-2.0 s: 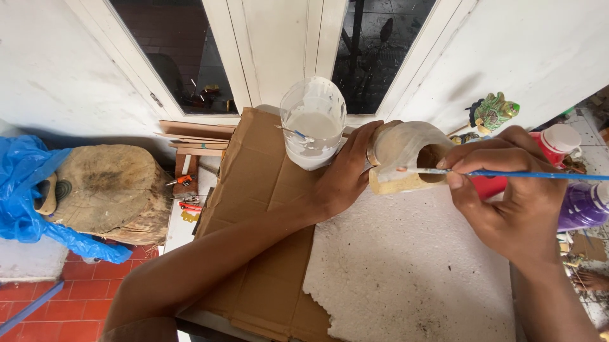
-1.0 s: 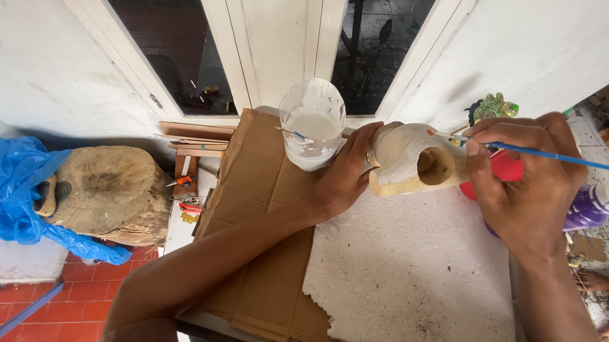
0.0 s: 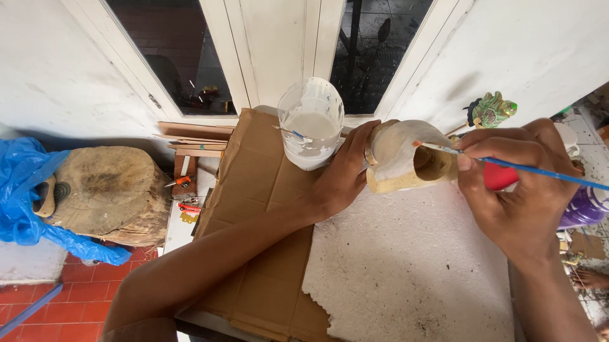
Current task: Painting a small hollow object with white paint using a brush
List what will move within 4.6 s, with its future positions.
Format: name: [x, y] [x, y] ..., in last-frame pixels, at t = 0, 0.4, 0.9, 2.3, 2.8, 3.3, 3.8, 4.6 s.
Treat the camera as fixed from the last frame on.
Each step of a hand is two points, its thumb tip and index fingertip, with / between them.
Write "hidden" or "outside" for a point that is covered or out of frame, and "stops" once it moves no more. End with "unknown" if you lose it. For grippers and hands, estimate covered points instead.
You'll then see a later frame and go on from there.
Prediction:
thin blue-handled paintbrush: [512, 165] [525, 154] [493, 205] [493, 199] [508, 183] [517, 180] [507, 190] [521, 157]
right hand: [463, 147]/[471, 152] [489, 132]/[499, 135] [424, 182]/[436, 187] [420, 185]/[432, 187] [455, 166]/[474, 171] [464, 155]/[478, 161] [446, 163]/[454, 174] [479, 139]/[483, 141]

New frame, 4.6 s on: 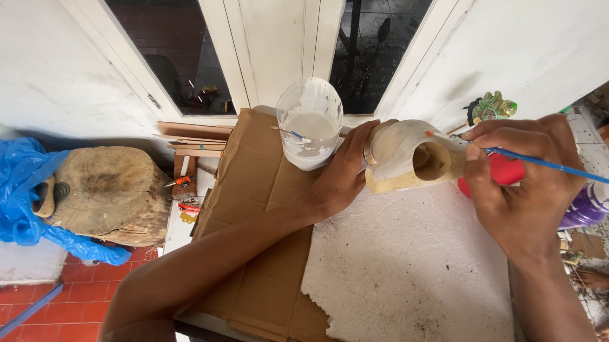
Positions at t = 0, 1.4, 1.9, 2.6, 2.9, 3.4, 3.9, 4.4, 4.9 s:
thin blue-handled paintbrush: [521, 158] [505, 192] [496, 186] [342, 90] [330, 101] [320, 97] [396, 67] [489, 126] [501, 152]
hollow wooden figurine: [412, 156] [411, 156] [409, 156] [410, 163] [407, 166] [405, 167] [413, 164] [415, 146] [417, 145]
left hand: [370, 172]/[378, 123] [373, 171]/[377, 123] [377, 172]/[378, 123] [371, 172]/[377, 131] [369, 171]/[378, 138] [373, 168]/[381, 134] [382, 168]/[381, 122] [378, 167]/[375, 116] [379, 167]/[380, 116]
right hand: [479, 140]/[483, 142] [455, 175]/[455, 181] [446, 171]/[462, 172] [335, 103]/[333, 108] [332, 107]/[325, 113] [323, 103]/[319, 108] [358, 82]/[359, 82] [457, 114]/[475, 110] [465, 129]/[475, 132]

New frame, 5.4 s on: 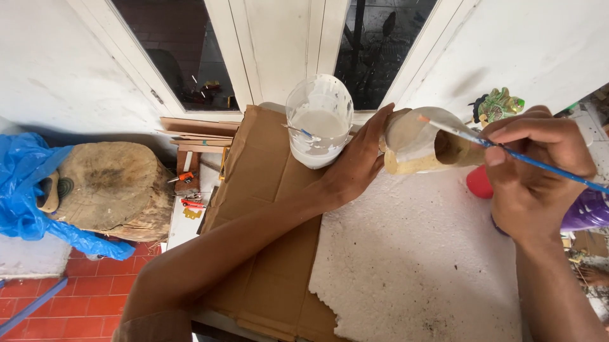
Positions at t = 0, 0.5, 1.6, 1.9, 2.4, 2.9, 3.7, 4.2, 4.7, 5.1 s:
thin blue-handled paintbrush: [516, 155] [509, 147] [504, 199] [508, 195] [520, 193] [506, 187] [511, 192] [500, 198] [510, 202] [492, 203]
left hand: [388, 158]/[392, 105] [385, 155]/[390, 107] [392, 153]/[392, 109] [390, 157]/[394, 110] [385, 156]/[395, 109] [387, 157]/[394, 111] [374, 157]/[396, 112] [386, 156]/[396, 112] [390, 155]/[396, 112] [392, 155]/[399, 115]
right hand: [491, 138]/[502, 138] [461, 148]/[466, 144] [440, 165]/[442, 176] [460, 166]/[460, 176] [465, 166]/[455, 174] [451, 161]/[449, 171] [450, 163]/[449, 173] [436, 171]/[437, 180] [464, 164]/[457, 178] [433, 177]/[432, 181]

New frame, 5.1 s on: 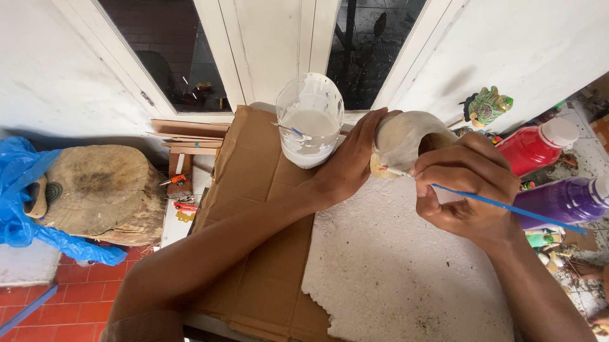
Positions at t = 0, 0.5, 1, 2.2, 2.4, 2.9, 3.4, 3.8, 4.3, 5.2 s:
thin blue-handled paintbrush: [481, 199] [514, 175] [511, 158] [503, 173] [515, 164] [509, 175] [496, 190] [505, 184] [510, 174] [512, 162]
left hand: [383, 153]/[389, 113] [378, 154]/[387, 111] [373, 156]/[387, 111] [366, 160]/[388, 110] [376, 158]/[388, 111] [379, 156]/[386, 110] [383, 157]/[387, 111] [378, 157]/[387, 111] [373, 158]/[388, 111] [367, 159]/[390, 111]
right hand: [423, 174]/[422, 178] [467, 156]/[467, 166] [462, 143]/[466, 145] [447, 157]/[443, 163] [468, 150]/[467, 152] [457, 160]/[451, 163] [438, 163]/[436, 173] [454, 167]/[446, 174] [460, 159]/[461, 163] [462, 146]/[458, 148]

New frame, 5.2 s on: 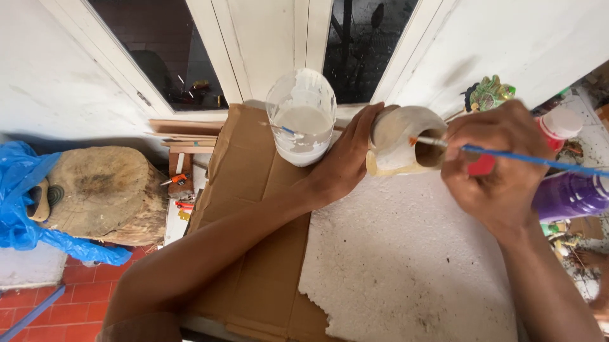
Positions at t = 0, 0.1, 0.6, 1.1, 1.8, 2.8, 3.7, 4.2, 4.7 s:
thin blue-handled paintbrush: [510, 156] [517, 151] [514, 136] [516, 130] [496, 170] [497, 178] [469, 195] [496, 197] [491, 179]
left hand: [362, 155]/[384, 105] [370, 157]/[383, 105] [367, 152]/[383, 106] [376, 154]/[382, 106] stops
right hand: [458, 140]/[453, 142] [466, 138]/[461, 134] [466, 130]/[462, 125] [469, 131]/[461, 120] [427, 157]/[426, 163] [423, 167]/[426, 177] [422, 167]/[426, 181] [432, 167]/[432, 177] [418, 167]/[432, 163]

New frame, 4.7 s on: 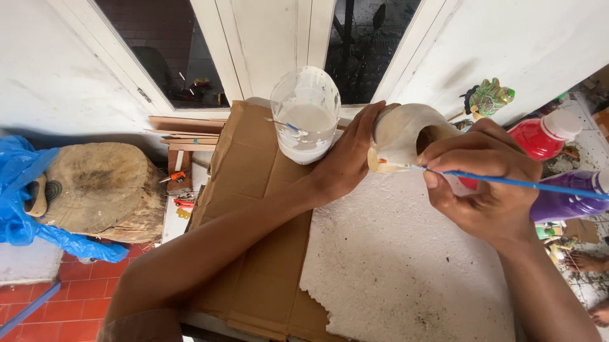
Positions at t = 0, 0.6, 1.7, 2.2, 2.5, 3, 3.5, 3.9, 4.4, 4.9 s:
thin blue-handled paintbrush: [495, 180] [375, 74] [322, 92] [325, 90] [327, 91] [329, 94] [483, 163] [486, 186] [487, 204] [485, 213]
hollow wooden figurine: [412, 136] [414, 155] [409, 157] [410, 158] [410, 157] [410, 158] [416, 138] [418, 136] stops
left hand: [377, 151]/[384, 104] [373, 152]/[386, 112] [375, 152]/[385, 132] [375, 152]/[386, 129] [374, 152]/[383, 130] [372, 152]/[380, 139] [371, 149]/[394, 106] [374, 152]/[382, 103] stops
right hand: [423, 166]/[437, 163] [342, 88]/[334, 89] [324, 102]/[317, 106] [320, 107]/[326, 104] [320, 107]/[335, 101] [325, 99]/[329, 103] [449, 148]/[444, 143] [444, 166]/[458, 166] [437, 182]/[444, 185] [432, 185]/[437, 192]

